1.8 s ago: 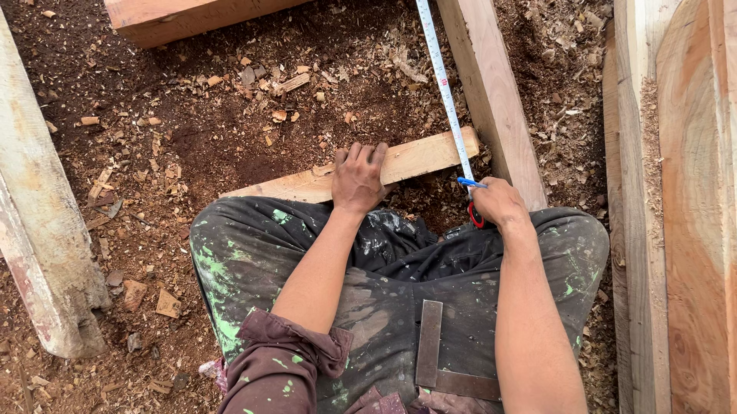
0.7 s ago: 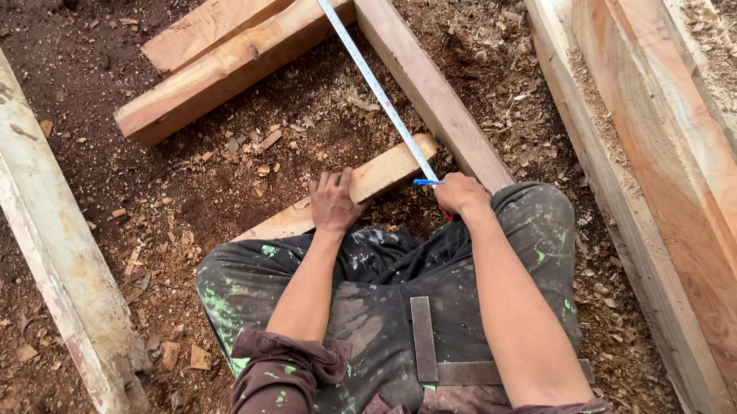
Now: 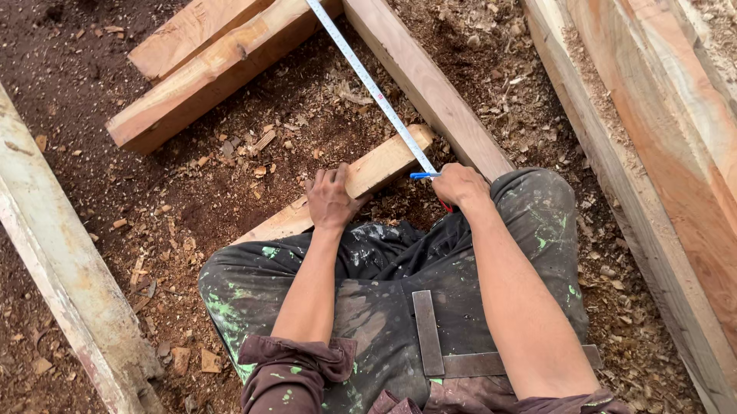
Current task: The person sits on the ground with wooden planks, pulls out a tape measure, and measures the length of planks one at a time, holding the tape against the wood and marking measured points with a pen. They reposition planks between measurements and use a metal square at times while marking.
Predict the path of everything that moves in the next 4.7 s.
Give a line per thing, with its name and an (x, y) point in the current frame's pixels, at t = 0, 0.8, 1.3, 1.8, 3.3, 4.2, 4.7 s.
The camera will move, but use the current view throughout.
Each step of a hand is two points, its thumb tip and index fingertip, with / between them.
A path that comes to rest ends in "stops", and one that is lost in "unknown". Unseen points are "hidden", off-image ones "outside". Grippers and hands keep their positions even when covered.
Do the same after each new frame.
short pale wooden plank: (334, 192) (337, 190) (335, 190) (336, 191) (338, 189) (327, 179) (324, 186)
left hand: (373, 200)/(344, 164) (372, 203)/(341, 160) (367, 204)/(340, 172) (367, 204)/(341, 171) (366, 205)/(339, 172) (353, 189)/(331, 161) (346, 192)/(335, 158)

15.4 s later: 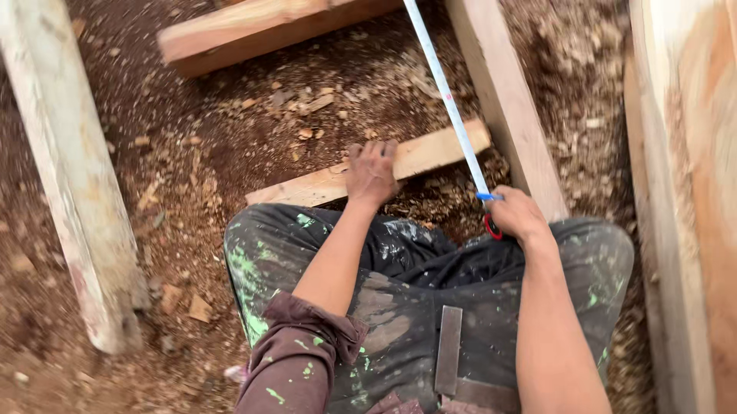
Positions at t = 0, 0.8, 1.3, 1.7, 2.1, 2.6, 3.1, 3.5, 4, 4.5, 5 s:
short pale wooden plank: (368, 169) (363, 171) (365, 170) (363, 164) (362, 155) (347, 161) (90, 214) (93, 255) (157, 211) (262, 143) (352, 84)
pinkish-grey wooden plank: (504, 98) (504, 98) (504, 98) (504, 98) (504, 98) (504, 98) (490, 56) (367, 93) (318, 121) stops
tape measure: (491, 210) (469, 250) (419, 263) (664, 240) (621, 267) (594, 214) hidden hidden hidden (586, 217) (625, 216)
blue ballpoint pen: (491, 197) (482, 252) (427, 267) (650, 230) (615, 259) (578, 112) (534, 109) (381, 99) (526, 90) (583, 236) (622, 231)
left hand: (398, 179)/(391, 143) (405, 160)/(383, 124) (317, 169)/(294, 152) (356, 198)/(335, 147) (345, 188)/(322, 146) (326, 190)/(321, 147) (112, 258)/(58, 233) (108, 330)/(62, 307) (149, 252)/(119, 213) unknown
right hand: (489, 202)/(491, 202) (459, 247)/(476, 217) (408, 285)/(424, 239) (619, 225)/(641, 222) (599, 247)/(613, 253) (564, 112)/(575, 109) (516, 110)/(543, 76) (392, 94)/(369, 76) (505, 78)/(512, 52) (569, 234)/(597, 214) (599, 219)/(634, 220)

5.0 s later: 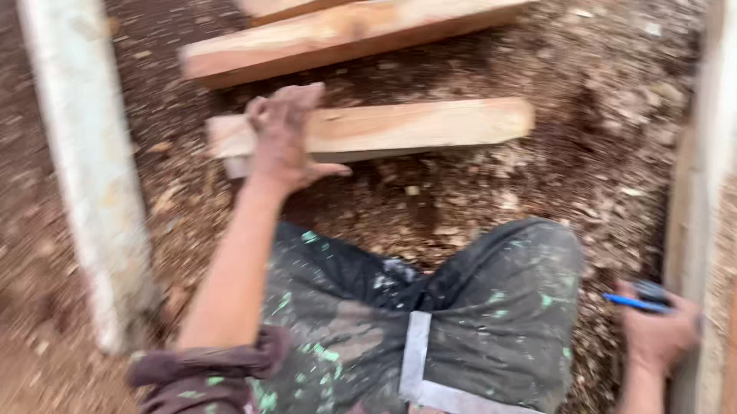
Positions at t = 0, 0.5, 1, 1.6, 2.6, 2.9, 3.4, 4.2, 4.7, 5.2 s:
short pale wooden plank: (371, 128) (348, 126) stops
tape measure: (648, 296) (422, 318) (421, 319) (417, 341) (526, 128) (570, 127) (603, 137) (600, 112) (558, 99) (549, 108)
blue ballpoint pen: (643, 305) (455, 317) (446, 299) (453, 321) (540, 124) (563, 124) (606, 127) (603, 115) (538, 111) (506, 106)
left hand: (340, 176)/(315, 94) (426, 311)/(425, 294) (417, 308)/(419, 293) (402, 314)/(399, 308) (245, 143)/(241, 147) (476, 177)/(488, 180) (535, 137)/(556, 145) (539, 128)/(559, 137) (544, 134)/(547, 137) (542, 134)/(557, 128)
right hand: (619, 287)/(659, 295) (450, 308)/(442, 289) (421, 308)/(432, 278) (425, 330)/(433, 292) (533, 125)/(546, 121) (564, 132)/(575, 131) (579, 134)/(607, 139) (561, 118)/(595, 94) (493, 101)/(481, 98) (459, 124)/(466, 123)

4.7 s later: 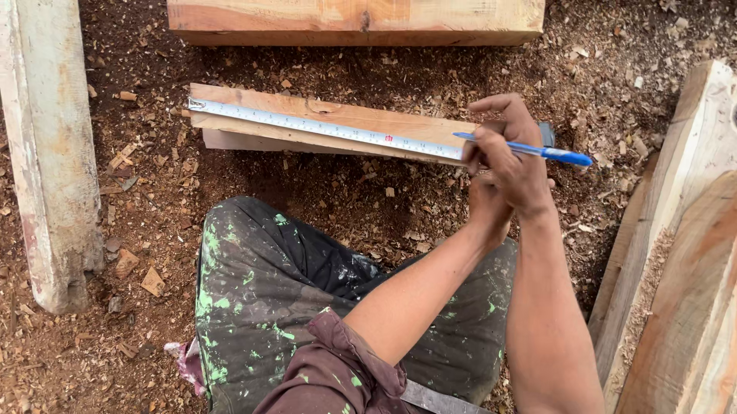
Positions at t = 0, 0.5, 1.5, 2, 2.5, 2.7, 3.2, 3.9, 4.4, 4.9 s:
blue ballpoint pen: (524, 147) (495, 132) (492, 128) (511, 134) (493, 132) stops
left hand: (524, 165)/(525, 167) (521, 163)/(536, 160) (523, 161)/(535, 159) (528, 164)/(536, 156) (504, 150)/(543, 156) (503, 149)/(546, 156) (509, 150)/(548, 157) stops
right hand: (485, 129)/(474, 122) (448, 139)/(454, 139) (447, 136)/(447, 132) (464, 136)/(464, 136) (447, 134)/(447, 134) (447, 136)/(447, 136) (445, 137)/(447, 136) (445, 137)/(447, 137) (444, 137)/(447, 137) (445, 129)/(448, 133)

